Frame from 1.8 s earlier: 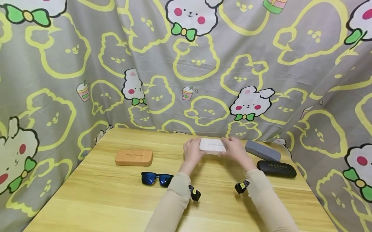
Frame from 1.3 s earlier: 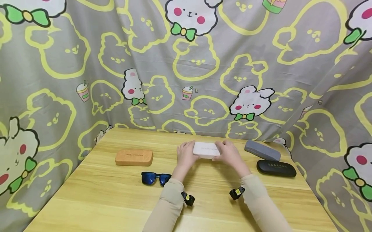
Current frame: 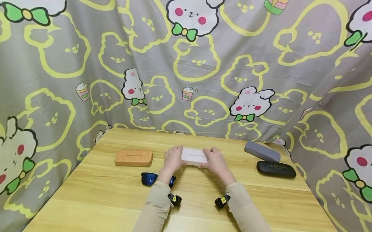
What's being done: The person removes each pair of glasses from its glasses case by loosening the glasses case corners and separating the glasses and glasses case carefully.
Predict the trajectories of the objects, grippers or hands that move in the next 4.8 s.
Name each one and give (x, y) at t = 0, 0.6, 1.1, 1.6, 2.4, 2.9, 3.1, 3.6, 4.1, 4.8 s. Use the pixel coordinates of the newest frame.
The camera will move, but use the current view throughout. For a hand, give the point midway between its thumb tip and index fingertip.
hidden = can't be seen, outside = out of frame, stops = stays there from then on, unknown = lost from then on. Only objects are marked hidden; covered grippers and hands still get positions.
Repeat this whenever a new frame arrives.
left hand: (185, 155) (184, 161) stops

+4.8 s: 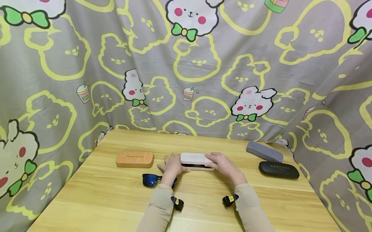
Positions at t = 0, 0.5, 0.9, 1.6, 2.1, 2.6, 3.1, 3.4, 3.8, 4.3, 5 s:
right hand: (205, 161) (206, 160) (205, 159) (205, 158) (206, 156) (206, 154) (204, 151) (204, 150) (205, 149) (205, 149) (208, 153)

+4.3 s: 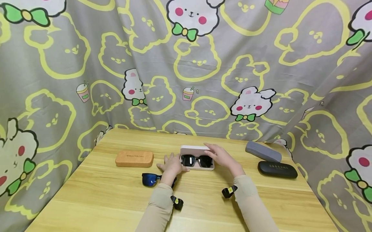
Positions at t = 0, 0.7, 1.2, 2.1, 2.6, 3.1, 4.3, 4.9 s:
right hand: (205, 148) (208, 152) (210, 154) (210, 160) stops

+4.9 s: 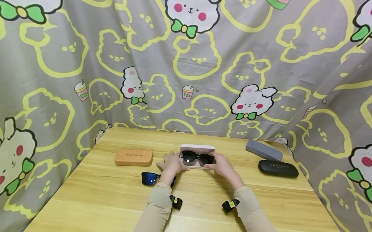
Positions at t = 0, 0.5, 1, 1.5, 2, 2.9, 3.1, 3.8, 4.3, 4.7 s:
black sunglasses with dark lenses: (198, 158) (198, 157) (198, 156) (199, 157) (200, 156) (202, 155) (203, 154) (203, 154) (205, 155) (206, 157)
right hand: (208, 161) (208, 160) (208, 159) (209, 159) (210, 158) (213, 156) (214, 156) (215, 155) (217, 156) (218, 159)

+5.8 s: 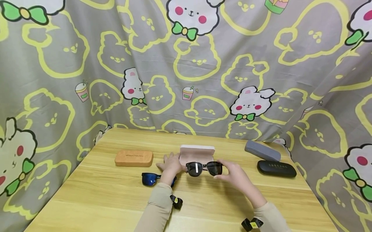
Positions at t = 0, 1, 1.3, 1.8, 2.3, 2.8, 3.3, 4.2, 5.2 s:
black sunglasses with dark lenses: (204, 168) (199, 177) (198, 179) (197, 181) stops
right hand: (216, 169) (211, 178) (209, 179) (207, 183) (207, 187) (208, 188) (208, 188) (211, 162) (213, 146)

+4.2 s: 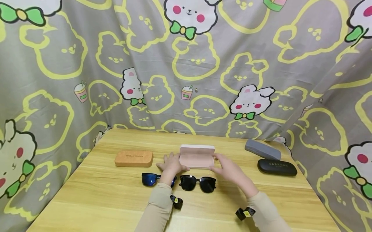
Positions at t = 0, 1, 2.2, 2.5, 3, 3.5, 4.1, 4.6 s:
right hand: (211, 162) (212, 146) (208, 146) (207, 147) (207, 150) (207, 154) (207, 158) (207, 160)

